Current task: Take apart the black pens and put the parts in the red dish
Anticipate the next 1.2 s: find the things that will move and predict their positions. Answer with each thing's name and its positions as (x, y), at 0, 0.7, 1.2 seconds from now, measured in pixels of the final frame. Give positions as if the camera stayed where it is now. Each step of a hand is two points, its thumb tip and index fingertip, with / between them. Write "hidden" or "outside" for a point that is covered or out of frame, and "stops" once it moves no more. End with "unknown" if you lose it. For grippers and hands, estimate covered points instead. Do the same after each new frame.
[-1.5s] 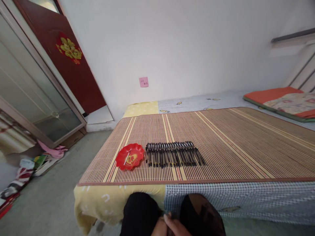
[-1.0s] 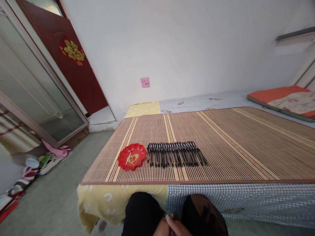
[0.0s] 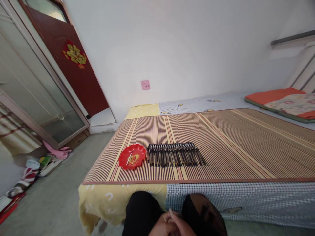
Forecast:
left hand: (183, 231)/(179, 221) (134, 195)/(153, 191) (134, 195)/(149, 191)
right hand: (170, 212)/(164, 221) (202, 190)/(178, 191) (205, 184)/(185, 184)

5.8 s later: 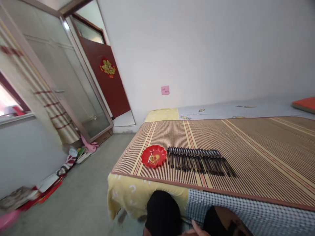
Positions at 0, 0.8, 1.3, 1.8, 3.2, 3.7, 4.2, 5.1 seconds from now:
black pen: (168, 157) (168, 157) (168, 157) (168, 157) (162, 147) hidden hidden (184, 152)

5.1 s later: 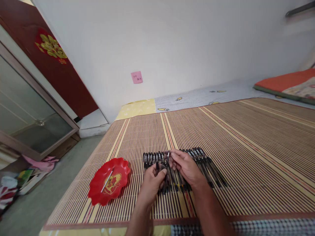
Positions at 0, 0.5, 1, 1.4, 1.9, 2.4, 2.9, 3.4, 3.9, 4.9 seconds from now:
black pen: (158, 168) (158, 168) (171, 160) (172, 159) (172, 159) (171, 163) (166, 179) (166, 179) (168, 180) (169, 182)
left hand: (169, 168)/(166, 170) (170, 169)/(165, 167) (166, 166)/(170, 172) (168, 168)/(172, 165) (167, 167)/(171, 162) (170, 169)/(171, 173) (170, 167)/(171, 166) (173, 168)/(167, 170) (175, 169)/(169, 169) (174, 168)/(172, 167)
right hand: (171, 154)/(165, 152) (171, 155)/(169, 158) (186, 146)/(186, 146) (189, 144)/(190, 145) (190, 144)/(189, 144) (181, 149)/(179, 148) (169, 160)/(165, 161) (171, 159)/(165, 157) (171, 159)/(165, 159) (170, 160)/(165, 160)

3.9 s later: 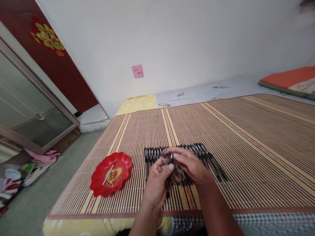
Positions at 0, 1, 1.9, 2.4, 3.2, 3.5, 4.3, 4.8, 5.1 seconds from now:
black pen: (170, 174) (171, 176) (170, 176) (170, 176) hidden hidden (177, 156) (184, 153) (185, 154)
left hand: (177, 164)/(170, 164) (176, 163)/(173, 162) (176, 163)/(173, 163) (180, 165)/(175, 165) (145, 148)/(142, 147) (145, 145)/(141, 144) (173, 152)/(168, 150) (177, 157)/(179, 160) (178, 160)/(180, 160)
right hand: (173, 154)/(167, 154) (172, 155)/(167, 154) (171, 155)/(167, 157) (170, 156)/(168, 159) (183, 142)/(181, 146) (184, 141)/(181, 145) (173, 151)/(172, 152) (184, 141)/(179, 138) (181, 143)/(178, 139)

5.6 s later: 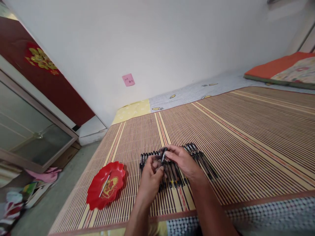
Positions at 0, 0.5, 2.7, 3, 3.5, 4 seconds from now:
black pen: (162, 163) (155, 168) hidden (116, 175) stops
black pen: (141, 170) (141, 170) (141, 170) (141, 170) (137, 172) (132, 173)
right hand: (164, 153)/(160, 150) (163, 155)/(164, 156) stops

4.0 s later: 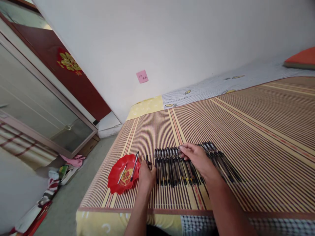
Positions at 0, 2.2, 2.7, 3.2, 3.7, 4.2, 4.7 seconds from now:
black pen: (148, 165) (176, 153) (177, 153) (178, 152) stops
left hand: (152, 166)/(152, 165) (171, 166)/(177, 166) unknown
right hand: (179, 147)/(179, 150) (193, 137)/(193, 139) (194, 137)/(193, 139) (196, 137)/(195, 138) (195, 138)/(194, 138) (195, 138)/(194, 137) (199, 137)/(197, 136)

